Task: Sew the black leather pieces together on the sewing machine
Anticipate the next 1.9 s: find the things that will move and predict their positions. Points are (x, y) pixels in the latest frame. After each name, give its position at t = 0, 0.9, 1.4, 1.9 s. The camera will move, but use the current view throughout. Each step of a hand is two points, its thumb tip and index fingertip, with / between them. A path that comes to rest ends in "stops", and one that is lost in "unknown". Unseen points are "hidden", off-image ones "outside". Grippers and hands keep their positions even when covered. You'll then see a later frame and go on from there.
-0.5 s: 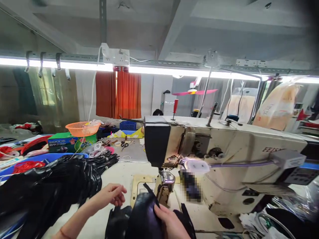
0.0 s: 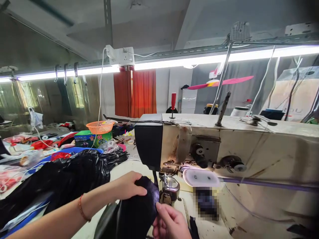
black leather piece: (137, 211) (156, 199) stops
right hand: (156, 204)/(156, 223) (176, 195)/(171, 187) (174, 196)/(171, 187) (175, 194)/(169, 185)

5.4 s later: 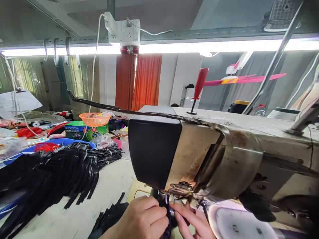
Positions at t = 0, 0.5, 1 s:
black leather piece: (163, 214) (162, 219) (162, 223)

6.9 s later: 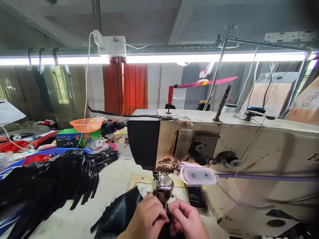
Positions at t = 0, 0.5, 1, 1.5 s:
black leather piece: (163, 228) (164, 226) (164, 232) outside
left hand: (164, 214)/(166, 221) (164, 213)/(170, 210) (161, 213)/(167, 215) (159, 211)/(162, 214)
right hand: (167, 201)/(170, 216) (175, 203)/(167, 216) (167, 217)/(164, 223) (166, 216)/(161, 220)

